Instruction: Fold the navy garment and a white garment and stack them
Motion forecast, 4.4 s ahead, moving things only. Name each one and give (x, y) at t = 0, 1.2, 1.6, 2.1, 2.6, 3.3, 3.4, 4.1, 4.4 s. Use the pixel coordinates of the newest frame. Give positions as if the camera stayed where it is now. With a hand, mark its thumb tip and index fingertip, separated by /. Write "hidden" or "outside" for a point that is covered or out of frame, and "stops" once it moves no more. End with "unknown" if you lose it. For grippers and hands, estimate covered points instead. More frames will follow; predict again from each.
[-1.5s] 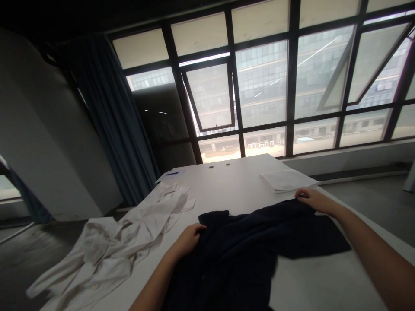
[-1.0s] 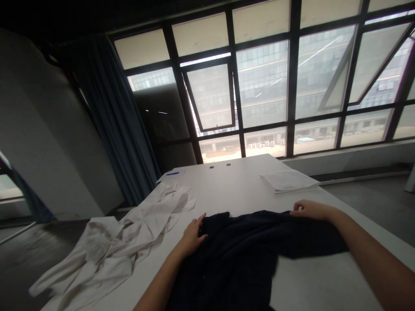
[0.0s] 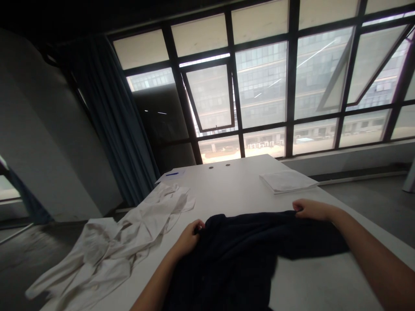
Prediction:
navy shirt: (243, 248) (241, 247) (239, 247) (238, 238) (238, 234) (233, 223) stops
right hand: (300, 216)/(300, 213) (295, 197)/(298, 194) (278, 220)/(280, 217) (280, 213)/(278, 211) (265, 245)/(260, 228) (250, 240)/(250, 236) (248, 252)/(247, 242) (246, 242)/(247, 246) (251, 241)/(246, 240)

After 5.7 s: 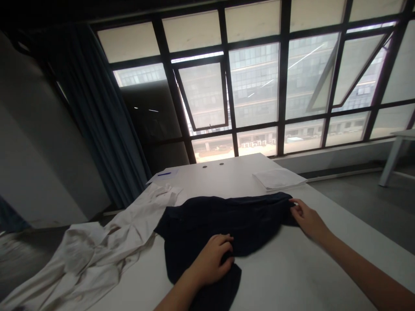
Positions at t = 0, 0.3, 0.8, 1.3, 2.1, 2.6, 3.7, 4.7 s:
navy shirt: (226, 226) (225, 228) (225, 227) (233, 234) (237, 245) (240, 257) (243, 272) (244, 270)
left hand: (231, 262)/(234, 257) (231, 261)/(234, 258) (221, 272)/(235, 260) (224, 265)/(230, 250) (206, 257)/(208, 234) (205, 295)/(207, 258) (214, 280)/(213, 248) (199, 206)/(199, 206)
right hand: (292, 209)/(290, 203) (288, 212)/(288, 202) (296, 209)/(300, 200) (319, 236)/(312, 228) (277, 257)/(267, 232) (290, 285)/(274, 254) (283, 252)/(288, 249) (289, 232)/(288, 229)

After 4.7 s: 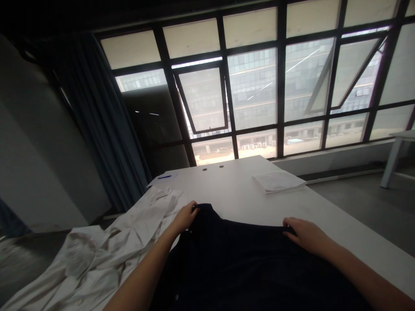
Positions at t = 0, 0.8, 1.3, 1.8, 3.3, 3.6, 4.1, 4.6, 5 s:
navy shirt: (243, 272) (247, 268) (243, 258) (238, 247) (238, 245) (239, 245) (238, 245) (238, 244) (233, 237)
left hand: (199, 208)/(199, 209) (202, 227)/(198, 224) (183, 212)/(183, 213) (188, 204)/(185, 199) (197, 260)/(199, 237) (197, 260)/(199, 238) (197, 261)/(199, 238) (198, 267)/(196, 240) (201, 247)/(197, 227)
right hand: (287, 233)/(287, 231) (304, 224)/(307, 225) (288, 203)/(290, 201) (268, 190)/(271, 183) (299, 215)/(303, 219) (298, 209)/(301, 217) (298, 211)/(302, 215) (277, 232)/(280, 216) (269, 218)/(272, 205)

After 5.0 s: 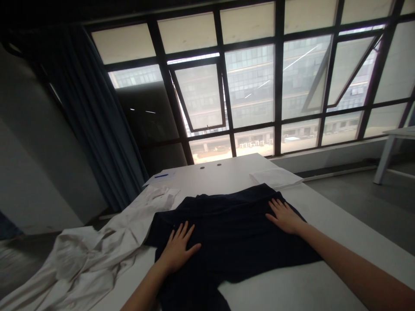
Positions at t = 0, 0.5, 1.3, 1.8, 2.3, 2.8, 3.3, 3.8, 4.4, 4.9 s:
left hand: (198, 246)/(194, 226) (212, 267)/(215, 238) (209, 300)/(216, 253) (215, 268)/(216, 240) unknown
right hand: (267, 215)/(269, 202) (273, 219)/(273, 220) (275, 246)/(268, 232) (274, 231)/(269, 218) (272, 228)/(270, 218) (278, 223)/(278, 212) (289, 220)/(287, 211) (274, 232)/(268, 215) (263, 243)/(256, 221) (265, 238)/(261, 219)

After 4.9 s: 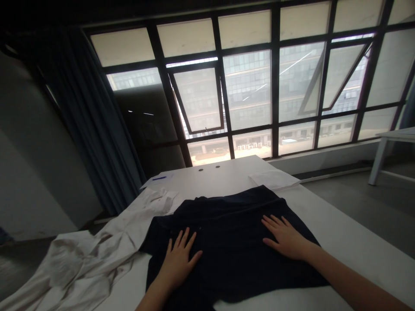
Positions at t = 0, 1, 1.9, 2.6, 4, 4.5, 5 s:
left hand: (200, 252)/(197, 233) (189, 257)/(187, 237) (232, 258)/(231, 234) (241, 260)/(240, 233) (229, 276)/(230, 244) (207, 274)/(209, 245) (205, 273)/(208, 246)
right hand: (264, 240)/(260, 221) (291, 225)/(285, 215) (241, 245)/(240, 237) (244, 251)/(240, 229) (257, 267)/(248, 238) (288, 231)/(291, 216) (275, 244)/(267, 225)

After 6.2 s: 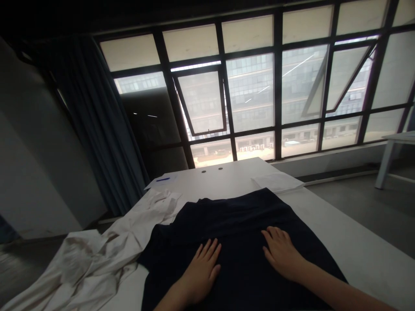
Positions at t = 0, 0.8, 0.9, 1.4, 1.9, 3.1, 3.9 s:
left hand: (221, 266)/(224, 245) (185, 276)/(187, 249) (179, 280)/(182, 252) (165, 248)/(174, 237) (161, 251)/(166, 247) (194, 246)/(196, 229) (194, 245)/(196, 229)
right hand: (264, 247)/(260, 233) (285, 253)/(278, 229) (294, 251)/(287, 228) (287, 231)/(283, 221) (273, 228)/(267, 215) (292, 212)/(292, 212) (294, 212)/(293, 213)

